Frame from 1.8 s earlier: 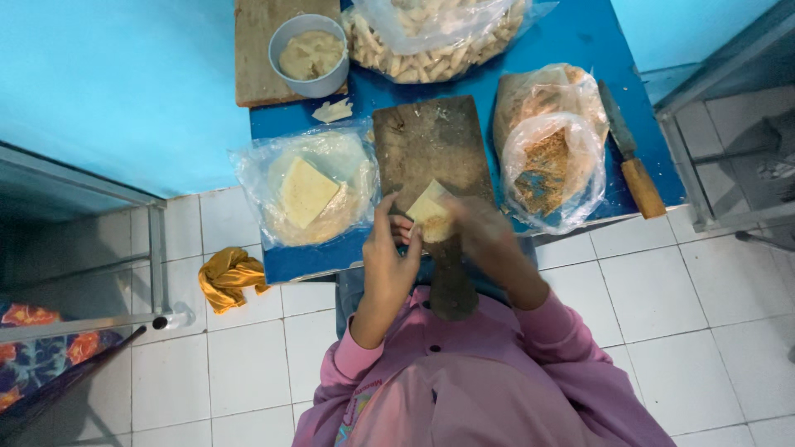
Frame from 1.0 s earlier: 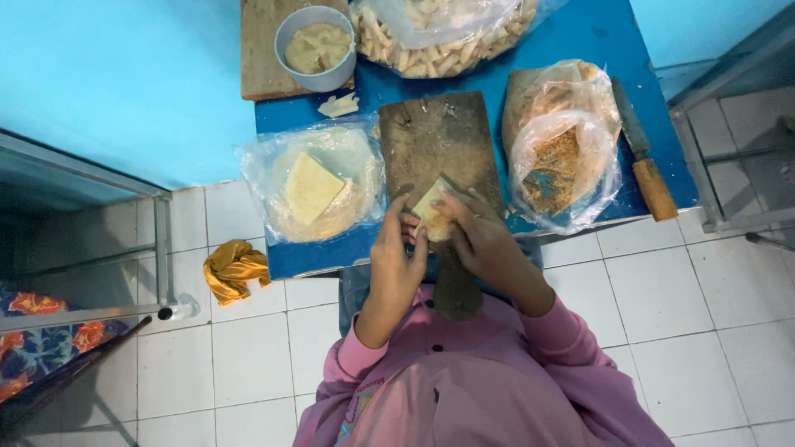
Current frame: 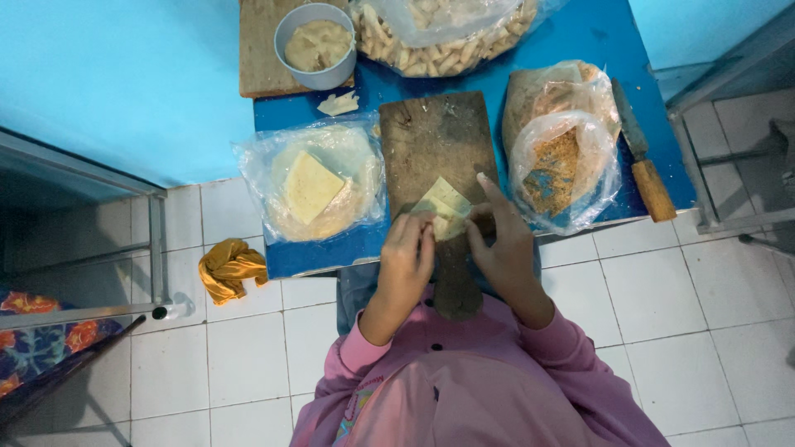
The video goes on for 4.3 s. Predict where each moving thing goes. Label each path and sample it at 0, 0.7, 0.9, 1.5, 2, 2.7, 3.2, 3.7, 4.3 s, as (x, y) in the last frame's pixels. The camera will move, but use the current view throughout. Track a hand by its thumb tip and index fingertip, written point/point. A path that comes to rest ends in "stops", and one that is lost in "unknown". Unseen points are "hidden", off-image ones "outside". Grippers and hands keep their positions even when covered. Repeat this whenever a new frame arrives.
left hand: (426, 229)/(429, 218) (435, 234)/(436, 217) (437, 235)/(439, 223) (434, 229)/(436, 223) (432, 224)/(434, 213) (426, 217)/(430, 207) (425, 214)/(426, 206) (418, 194)/(414, 164) (443, 213)/(423, 173)
right hand: (470, 223)/(485, 178) (447, 232)/(453, 204) (457, 240)/(454, 203) (452, 231)/(451, 191) (454, 223)/(439, 189) (445, 211)/(429, 186) (439, 209)/(426, 183) (440, 203)/(427, 171) (455, 210)/(457, 157)

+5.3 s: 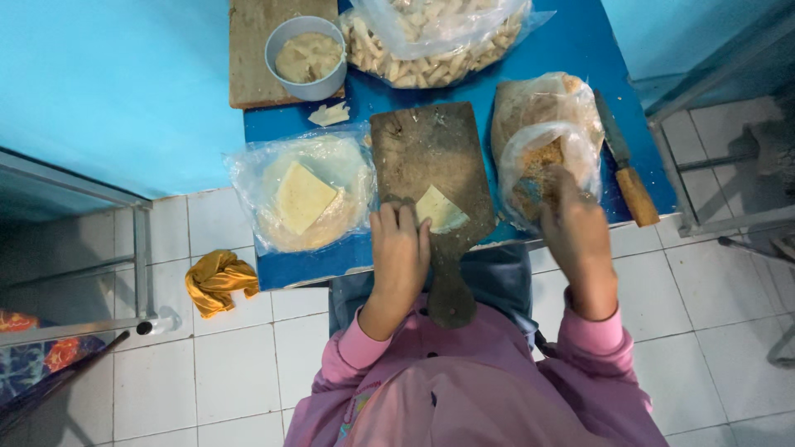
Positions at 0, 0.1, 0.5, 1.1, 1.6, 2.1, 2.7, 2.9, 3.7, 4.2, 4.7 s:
pale yellow pastry wrapper: (440, 211) (440, 211) (440, 211) (440, 211) (440, 211) (424, 218) (435, 213) (439, 210) (430, 204) (424, 203) (424, 201)
left hand: (426, 223)/(414, 213) (426, 223)/(415, 213) (419, 222)/(415, 205) (414, 224)/(406, 188) (415, 226)/(406, 198) (418, 227)/(409, 199) (426, 226)/(419, 196) (429, 226)/(426, 204) (430, 231)/(437, 218) stops
right hand: (551, 200)/(556, 167) (545, 204)/(547, 172) (529, 204)/(539, 157) (535, 207)/(534, 169) (488, 204)/(494, 184) (451, 227)/(430, 197) (553, 180)/(568, 151) (533, 197)/(550, 168) (451, 223)/(461, 184) (453, 240)/(449, 202) (451, 222)/(452, 176)

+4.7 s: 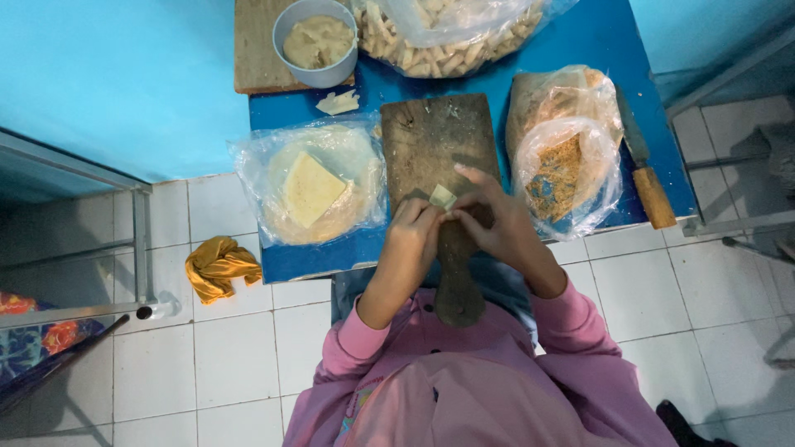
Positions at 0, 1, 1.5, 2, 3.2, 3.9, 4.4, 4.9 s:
large clear bag of pastry rolls: (448, 27) (448, 27) (448, 27) (448, 27) (448, 27) outside outside outside
left hand: (441, 219)/(443, 213) (436, 211)/(442, 204) (432, 207)/(434, 197) (422, 189)/(419, 172) (432, 255)/(430, 222) outside outside outside
right hand: (458, 216)/(461, 169) (456, 206)/(446, 164) (447, 211)/(438, 177) (458, 208)/(438, 171) outside outside outside outside

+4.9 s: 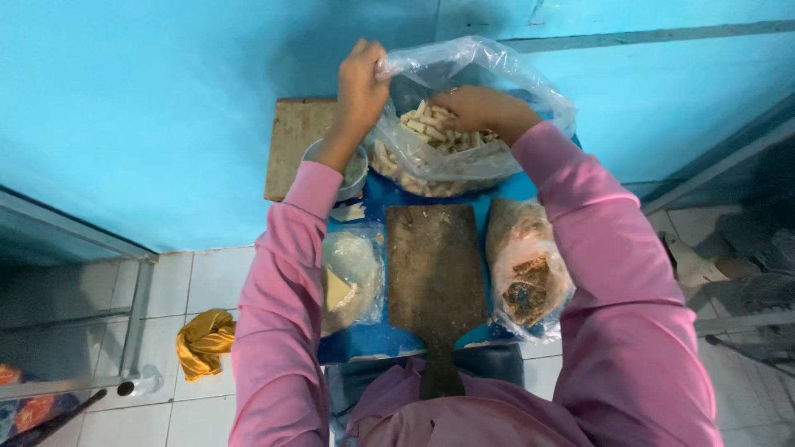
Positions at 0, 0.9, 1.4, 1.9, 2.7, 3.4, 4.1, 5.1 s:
small stack of pastry wrappers: (338, 291) (338, 291) (338, 291) (338, 291) (323, 295) (407, 298) (422, 291) (423, 308)
left hand: (398, 46)/(392, 40) (415, 51)/(397, 44) unknown
right hand: (415, 131)/(396, 99) (408, 151)/(367, 114) (420, 71)/(414, 43) unknown

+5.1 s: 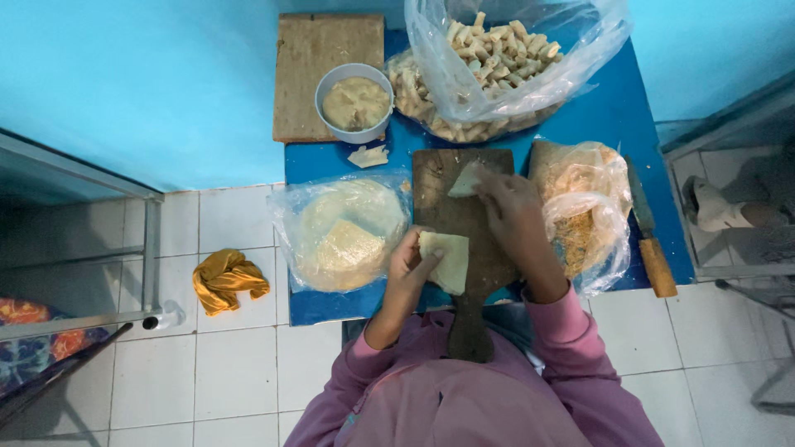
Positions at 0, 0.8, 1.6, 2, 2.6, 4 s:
small stack of pastry wrappers: (446, 260) (446, 252) (445, 258) (441, 248) (435, 247) (441, 252)
left hand: (439, 252)/(438, 237) (440, 257)/(438, 238) (437, 261)/(437, 241) (431, 259)/(431, 237) (440, 265)/(433, 239) (440, 272)/(434, 246)
right hand: (487, 191)/(482, 171) (461, 254)/(469, 218) (482, 211)/(483, 171) (452, 268)/(464, 224) (456, 262)/(462, 227) (451, 278)/(462, 240)

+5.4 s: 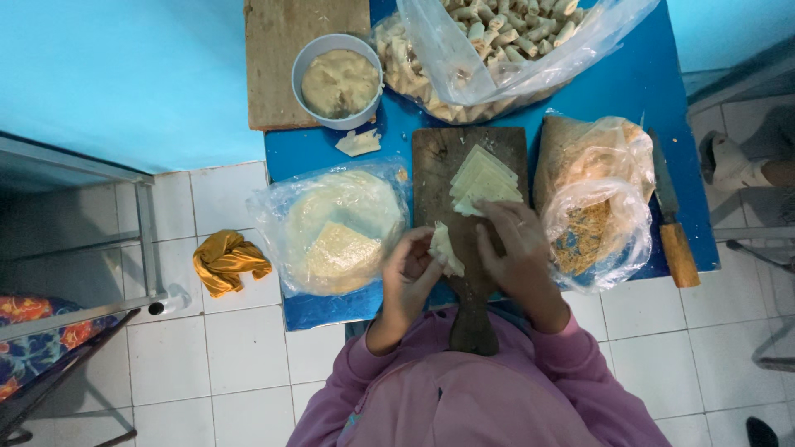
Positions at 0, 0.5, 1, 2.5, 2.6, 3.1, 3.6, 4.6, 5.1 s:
left hand: (443, 259)/(437, 232) (441, 260)/(434, 234) (449, 265)/(434, 235) (445, 265)/(433, 231) (444, 265)/(433, 232) (433, 260)/(427, 234) (433, 261)/(427, 235) (377, 273)/(370, 255) (375, 280)/(369, 265)
right hand: (476, 231)/(478, 208) (460, 264)/(474, 216) (459, 261)/(472, 216) (454, 272)/(466, 241) (461, 264)/(473, 229) (505, 213)/(505, 198) (487, 236)/(487, 219) (499, 233)/(497, 201) (497, 235)/(501, 224)

